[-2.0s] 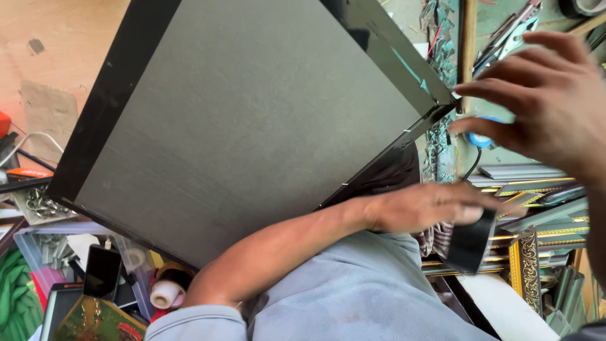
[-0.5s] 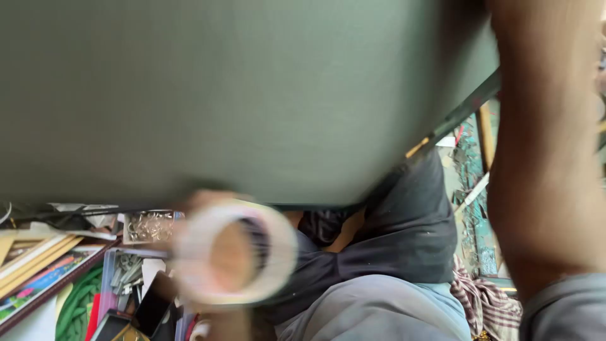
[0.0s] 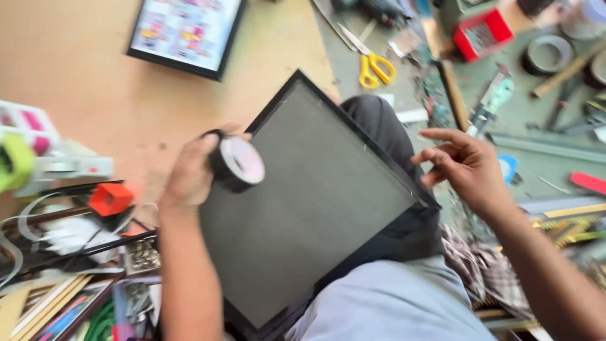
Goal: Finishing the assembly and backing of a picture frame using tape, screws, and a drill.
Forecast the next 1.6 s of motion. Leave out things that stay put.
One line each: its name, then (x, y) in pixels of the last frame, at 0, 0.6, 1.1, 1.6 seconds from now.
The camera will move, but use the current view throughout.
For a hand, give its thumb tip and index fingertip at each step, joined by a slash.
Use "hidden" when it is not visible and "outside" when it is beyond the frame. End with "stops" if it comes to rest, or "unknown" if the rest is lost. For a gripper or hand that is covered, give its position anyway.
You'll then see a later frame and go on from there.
large black picture frame with gray backing: (308, 204) (319, 179) (290, 177) (290, 177)
roll of black tape: (237, 163) (290, 99) (166, 214) (176, 228)
left hand: (205, 132)/(230, 126) (259, 89)/(279, 73) (137, 225)/(138, 199) (146, 231)/(149, 206)
right hand: (435, 150)/(434, 125) (433, 137)/(441, 119) (204, 139)/(206, 118) (432, 34)/(427, 36)

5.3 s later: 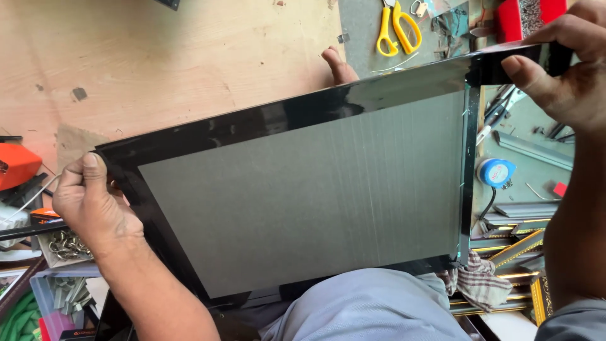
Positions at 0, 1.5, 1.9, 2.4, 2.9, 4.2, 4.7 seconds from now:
large black picture frame with gray backing: (308, 189) (313, 187) (298, 186) (286, 192) (294, 191) (323, 172) (319, 158)
left hand: (92, 154)/(97, 161) (97, 145)/(104, 150) (93, 145)/(105, 143) (100, 147)/(109, 141) (111, 145)/(113, 140) (115, 119)/(134, 113) (86, 121)/(107, 106)
right hand: (504, 70)/(528, 53) (202, 197)/(212, 112) (112, 227)/(91, 145) (124, 245)/(98, 176) (193, 310)/(151, 280) unknown

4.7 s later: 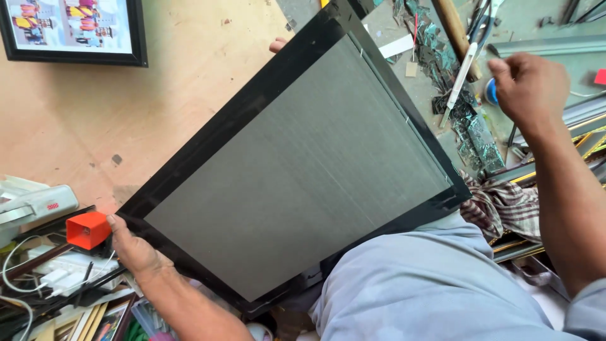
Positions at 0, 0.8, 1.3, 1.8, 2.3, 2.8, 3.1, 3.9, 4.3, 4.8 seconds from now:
large black picture frame with gray backing: (298, 170) (344, 162) (344, 162) (344, 162) (344, 162) (344, 162) (344, 162) (294, 209) (276, 203) (279, 199)
roll of black tape: hidden outside (413, 1) outside outside outside outside (208, 121) (165, 147) (168, 148)
white utility knife: (461, 81) (522, 14) (476, 82) (455, 79) (429, 89) (451, 125) (474, 50) (418, 66) stops
left hand: (106, 218)/(123, 198) (202, 37)/(190, 19) (405, 4)/(393, 9) outside outside outside outside (215, 150)/(210, 144) (177, 176)/(180, 175) (171, 181)/(177, 177)
right hand: (499, 67)/(501, 66) (546, 30)/(540, 42) (483, 81)/(483, 63) (458, 72)/(466, 57) (433, 69)/(431, 55) (458, 102)/(452, 84) (464, 82)/(475, 31) (432, 202)/(438, 163) (440, 64)/(426, 47) (123, 172)/(78, 111)

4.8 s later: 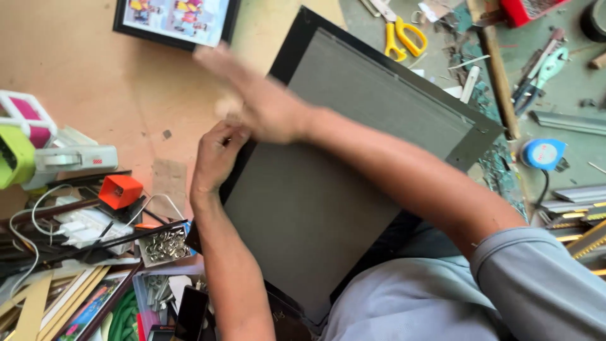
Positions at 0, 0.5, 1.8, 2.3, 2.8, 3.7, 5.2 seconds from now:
large black picture frame with gray backing: (336, 166) (345, 154) (356, 126) (357, 154) (354, 157) (352, 162) (359, 161)
roll of black tape: (253, 103) (256, 104) (465, 140) (542, 196) (531, 191) (551, 157) (527, 161)
left hand: (248, 131)/(249, 132) (255, 128)/(253, 134) (411, 101)/(402, 105) outside/(299, 10) outside/(299, 8) outside/(305, 10) (305, 11)/(306, 21)
right hand: (228, 103)/(219, 44) (542, 89)/(558, 42) (456, 182)/(475, 146) (513, 209)/(506, 209) (510, 205)/(504, 209) (522, 169)/(552, 134) (518, 176)/(523, 141)

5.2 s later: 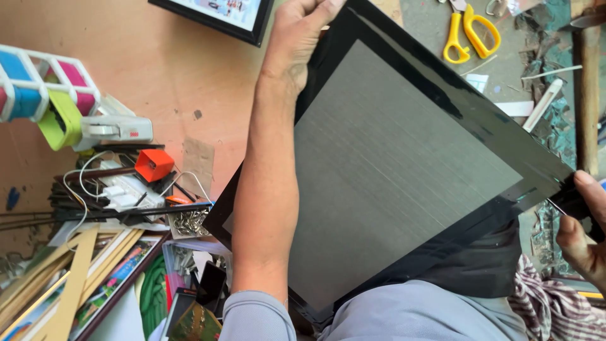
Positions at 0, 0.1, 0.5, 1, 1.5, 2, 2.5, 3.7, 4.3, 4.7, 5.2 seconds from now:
large black picture frame with gray backing: (379, 170) (386, 165) (383, 167) (372, 167) (348, 150) (364, 145) (353, 154) (338, 152) (340, 148) (340, 148) (328, 145)
roll of black tape: (580, 207) (577, 206) (569, 203) (560, 210) (556, 189) (602, 199) outside (561, 225) (550, 247) outside outside
white utility knife: (543, 104) (543, 104) (543, 104) (543, 104) (543, 104) (543, 104) (543, 104) (579, 166) outside (593, 166) (599, 178)
left hand: outside/(340, 10) outside/(337, 10) (350, 6)/(344, 15) (447, 108)/(414, 32) (533, 239)/(556, 159) (561, 292)/(562, 245) (567, 192)/(593, 173) (554, 197)/(600, 186) (582, 251)/outside (583, 282)/outside (564, 209)/(597, 152)

